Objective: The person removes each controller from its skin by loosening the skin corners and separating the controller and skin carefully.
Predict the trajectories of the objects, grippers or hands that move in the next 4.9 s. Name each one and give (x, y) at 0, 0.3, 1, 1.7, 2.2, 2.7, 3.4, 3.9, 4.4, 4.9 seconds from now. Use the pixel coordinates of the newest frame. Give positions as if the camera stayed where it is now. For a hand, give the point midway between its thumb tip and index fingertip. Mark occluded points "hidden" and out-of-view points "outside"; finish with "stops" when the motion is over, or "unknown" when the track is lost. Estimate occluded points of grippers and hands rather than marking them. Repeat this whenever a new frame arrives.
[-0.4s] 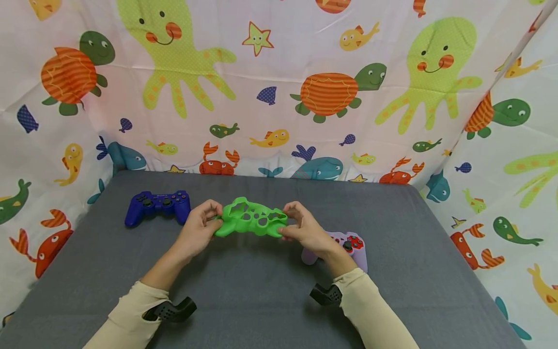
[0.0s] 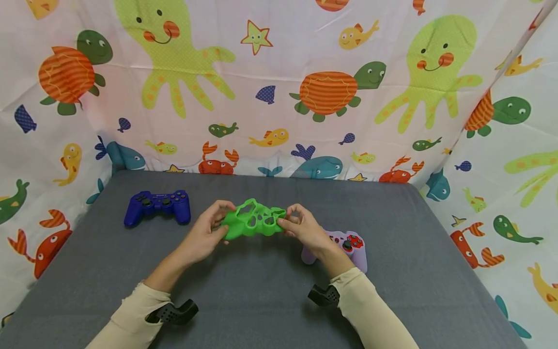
green silicone controller skin: (253, 220) (252, 218) (255, 211) (253, 217) (251, 218) (250, 214) (245, 216) (225, 227) (207, 236) (186, 247)
left hand: (235, 216) (234, 215) (231, 213) (231, 211) (231, 209) (229, 205) (227, 208) (205, 220) (187, 228) (168, 238)
right hand: (285, 217) (283, 216) (288, 204) (281, 222) (281, 209) (278, 210) (273, 213) (255, 226) (238, 235) (220, 245)

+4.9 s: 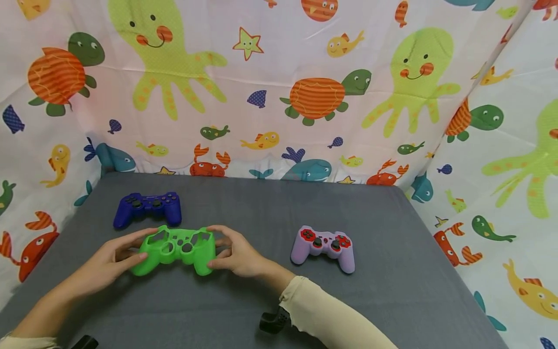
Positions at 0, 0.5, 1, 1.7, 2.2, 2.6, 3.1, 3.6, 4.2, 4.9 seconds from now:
green silicone controller skin: (177, 248) (157, 255) (136, 260) (107, 266) (110, 267) stops
left hand: (159, 239) (139, 245) (117, 250) (94, 256) (97, 255) (98, 255) (96, 254) (91, 235) (113, 208) (124, 207)
right hand: (211, 245) (195, 252) (174, 256) (149, 263) (151, 263) (152, 262) (153, 260) (164, 245) (175, 220) (178, 212)

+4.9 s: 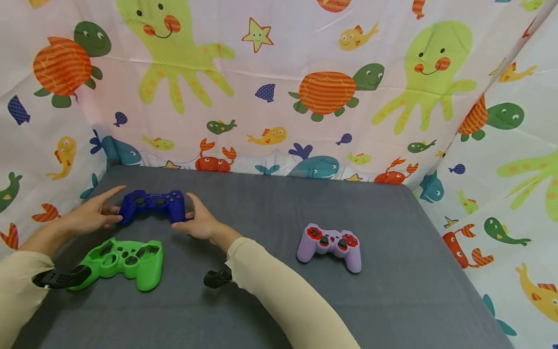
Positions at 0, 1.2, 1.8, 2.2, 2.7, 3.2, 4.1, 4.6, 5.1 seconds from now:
blue game controller: (153, 204) (165, 207) (179, 219) (188, 225) (194, 233) (199, 245) (201, 262) stops
left hand: (130, 201) (142, 205) (153, 215) (162, 221) (167, 231) (175, 243) (180, 260) (177, 263) (177, 264)
right hand: (184, 208) (199, 209) (214, 219) (223, 225) (229, 234) (234, 245) (234, 262) (230, 263) (231, 265)

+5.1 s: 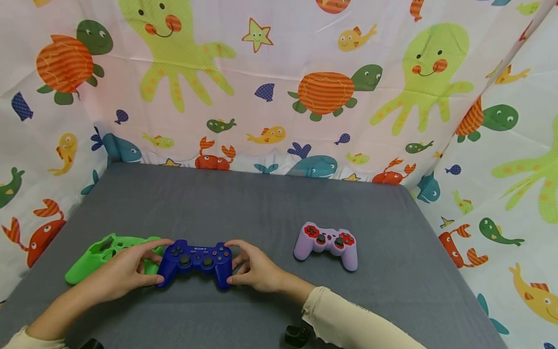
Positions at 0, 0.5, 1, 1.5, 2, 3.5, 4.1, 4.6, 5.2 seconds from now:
left hand: (176, 260) (177, 261) (177, 261) (178, 258) (178, 248) (222, 218) (258, 221) (273, 224) (290, 224)
right hand: (228, 262) (228, 261) (229, 260) (230, 259) (237, 247) (292, 224) (318, 222) (334, 220) (350, 219)

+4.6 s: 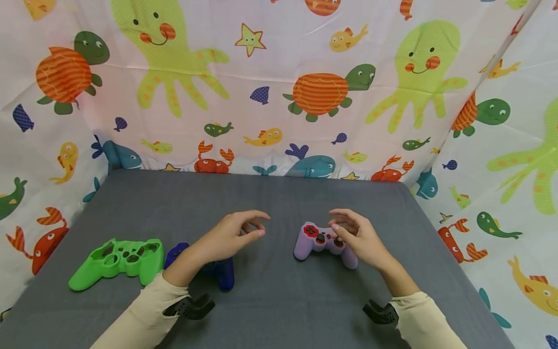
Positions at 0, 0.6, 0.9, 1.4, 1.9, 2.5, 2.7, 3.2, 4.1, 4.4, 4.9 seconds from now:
red controller in lavender skin: (326, 240) (326, 240) (326, 240) (326, 240) (328, 240) (326, 235) (326, 235) (328, 245) (329, 252) stops
left hand: (271, 225) (288, 224) (301, 224) (309, 225) (307, 231) (304, 225) (306, 225) (317, 226) (322, 243) (323, 244) (317, 248)
right hand: (332, 219) (348, 218) (353, 215) (349, 227) (346, 233) (345, 224) (345, 223) (348, 233) (348, 245) stops

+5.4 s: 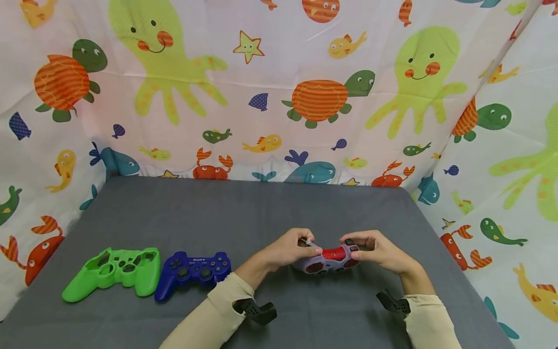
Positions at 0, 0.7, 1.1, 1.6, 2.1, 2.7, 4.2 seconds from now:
left hand: (315, 249) (310, 248) (307, 247) (306, 246) (305, 244) (304, 244) (312, 246)

